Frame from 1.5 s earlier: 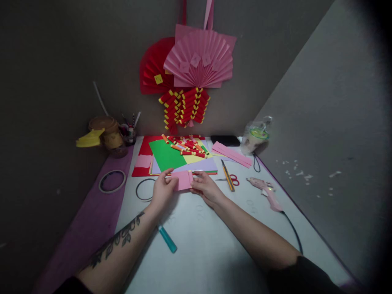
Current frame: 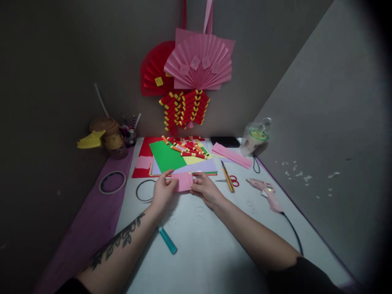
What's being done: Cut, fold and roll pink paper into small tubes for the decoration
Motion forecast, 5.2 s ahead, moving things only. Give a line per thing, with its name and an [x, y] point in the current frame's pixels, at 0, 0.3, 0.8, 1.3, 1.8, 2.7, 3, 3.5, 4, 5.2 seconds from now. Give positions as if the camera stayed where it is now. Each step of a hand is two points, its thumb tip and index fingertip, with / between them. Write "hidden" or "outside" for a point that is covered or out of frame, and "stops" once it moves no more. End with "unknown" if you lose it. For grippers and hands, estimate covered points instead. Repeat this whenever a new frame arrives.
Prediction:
small pink paper sheets: [183, 182] [182, 182] [189, 197] [186, 194] [186, 195] [186, 195] [186, 195] [186, 195] [186, 195] [184, 192]
left hand: [179, 178]/[174, 171] [179, 178]/[174, 171] [188, 188]/[185, 175] [186, 187]/[182, 170] [187, 187]/[183, 171] [186, 187]/[181, 171] [185, 187]/[182, 171] [185, 187]/[182, 171] [185, 187]/[181, 172] [179, 185]/[177, 173]
right hand: [189, 185]/[195, 175] [189, 185]/[194, 176] [195, 177]/[199, 168] [192, 188]/[195, 176] [192, 189]/[193, 177] [192, 190]/[193, 177] [192, 188]/[192, 177] [191, 187]/[192, 177] [191, 188]/[192, 178] [179, 160]/[177, 149]

